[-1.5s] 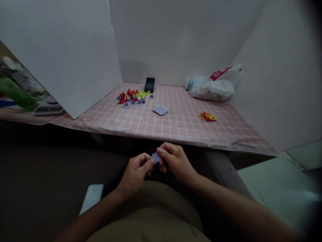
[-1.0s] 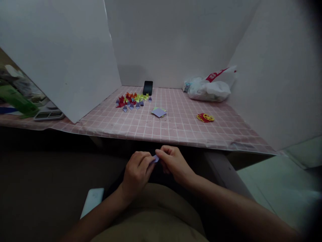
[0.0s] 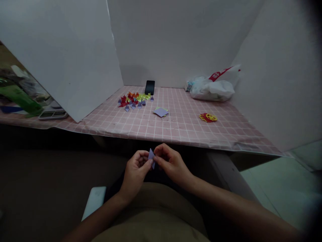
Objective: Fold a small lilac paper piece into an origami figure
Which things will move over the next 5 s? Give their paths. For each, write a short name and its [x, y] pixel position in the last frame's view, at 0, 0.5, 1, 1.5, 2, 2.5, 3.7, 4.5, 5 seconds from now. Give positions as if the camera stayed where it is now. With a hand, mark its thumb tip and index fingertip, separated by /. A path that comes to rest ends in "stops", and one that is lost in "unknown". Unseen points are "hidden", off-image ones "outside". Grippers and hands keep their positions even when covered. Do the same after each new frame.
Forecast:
left hand: [154, 160]/[152, 157] [154, 159]/[152, 156] [152, 158]/[150, 153] [149, 157]/[148, 152] [149, 155]/[149, 151] [149, 156]/[153, 152] [149, 156]/[153, 152] [154, 159]/[154, 158] [157, 161]/[156, 167]
right hand: [154, 157]/[155, 156] [155, 158]/[154, 156] [154, 157]/[154, 157] [155, 161]/[148, 157] [154, 162]/[146, 160] [153, 158]/[157, 160] stops

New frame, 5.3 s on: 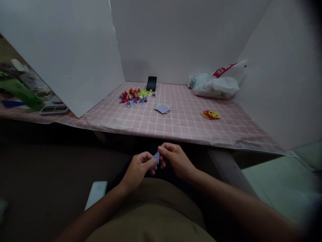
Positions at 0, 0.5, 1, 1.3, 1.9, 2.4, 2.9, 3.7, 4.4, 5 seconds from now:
small folded lilac paper: [156, 158] [153, 156] [153, 160] [153, 161] [153, 161] [153, 163] [154, 164] [155, 166] [157, 163] [155, 157]
left hand: [158, 159]/[155, 165] [155, 156]/[155, 162] [154, 154]/[155, 161] [154, 155]/[154, 162] [154, 155]/[153, 163] [154, 157]/[152, 164] [155, 157]/[153, 165] [159, 160]/[157, 168] [159, 160]/[154, 168] [152, 158]/[154, 162]
right hand: [157, 147]/[161, 156] [156, 149]/[157, 155] [154, 153]/[157, 157] [154, 153]/[157, 157] [154, 154]/[156, 158] [154, 155]/[156, 159] [154, 156]/[158, 159] [155, 154]/[159, 160] [158, 148]/[164, 157] [157, 148]/[162, 153]

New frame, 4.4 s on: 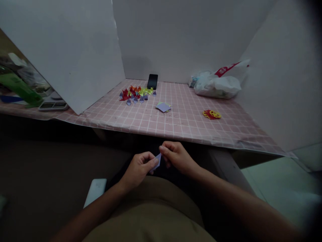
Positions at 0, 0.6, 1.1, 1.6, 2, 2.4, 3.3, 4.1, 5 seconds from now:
small folded lilac paper: [157, 161] [155, 155] [151, 156] [151, 156] [151, 156] [150, 151] [153, 154] [156, 158] [152, 155]
left hand: [159, 159]/[155, 167] [153, 157]/[154, 160] [147, 157]/[152, 157] [148, 158]/[153, 157] [149, 158]/[154, 158] [152, 154]/[150, 157] [152, 151]/[151, 159] [156, 155]/[155, 162] [154, 154]/[152, 160]
right hand: [158, 146]/[165, 156] [158, 147]/[163, 152] [156, 154]/[157, 160] [156, 156]/[159, 160] [156, 151]/[160, 161] [157, 149]/[159, 153] [155, 153]/[157, 157] [156, 152]/[161, 159] [153, 153]/[156, 158]

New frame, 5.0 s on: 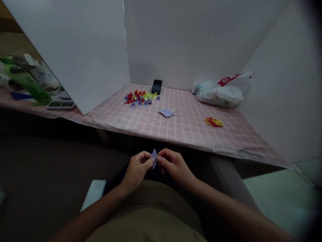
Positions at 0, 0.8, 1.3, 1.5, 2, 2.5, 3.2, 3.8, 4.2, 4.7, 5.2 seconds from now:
left hand: [157, 158]/[154, 163] [155, 157]/[155, 160] [156, 158]/[157, 161] [154, 156]/[156, 158] [157, 159]/[155, 163] [155, 159]/[153, 164] [154, 161]/[155, 164] [155, 158]/[155, 159] [156, 158]/[158, 161] [157, 158]/[156, 157] [157, 159]/[155, 160]

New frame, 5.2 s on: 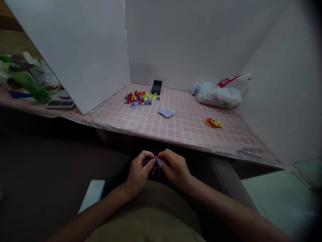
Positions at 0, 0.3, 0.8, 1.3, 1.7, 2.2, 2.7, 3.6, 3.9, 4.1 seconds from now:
small folded lilac paper: [158, 162] [158, 162] [157, 161] [156, 161] [156, 162] [156, 162] [156, 160] stops

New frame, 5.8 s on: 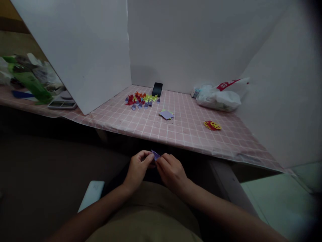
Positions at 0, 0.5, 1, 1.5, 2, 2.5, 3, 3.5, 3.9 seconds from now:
small folded lilac paper: [155, 155] [153, 160] [157, 169] [157, 170] [157, 169] [157, 170] [156, 170] [152, 160] [153, 159]
left hand: [154, 155]/[155, 157] [153, 156]/[153, 160] [156, 162]/[155, 165] [157, 163]/[155, 166] [157, 163]/[155, 166] [157, 161]/[155, 165] [153, 159]/[152, 163] [148, 155]/[147, 158] [146, 156]/[146, 156]
right hand: [159, 161]/[157, 167] [162, 154]/[161, 158] [155, 163]/[158, 164] [156, 163]/[158, 165] [156, 162]/[158, 164] [156, 162]/[158, 166] [154, 164]/[157, 164] [153, 160]/[156, 162] [154, 164]/[156, 158]

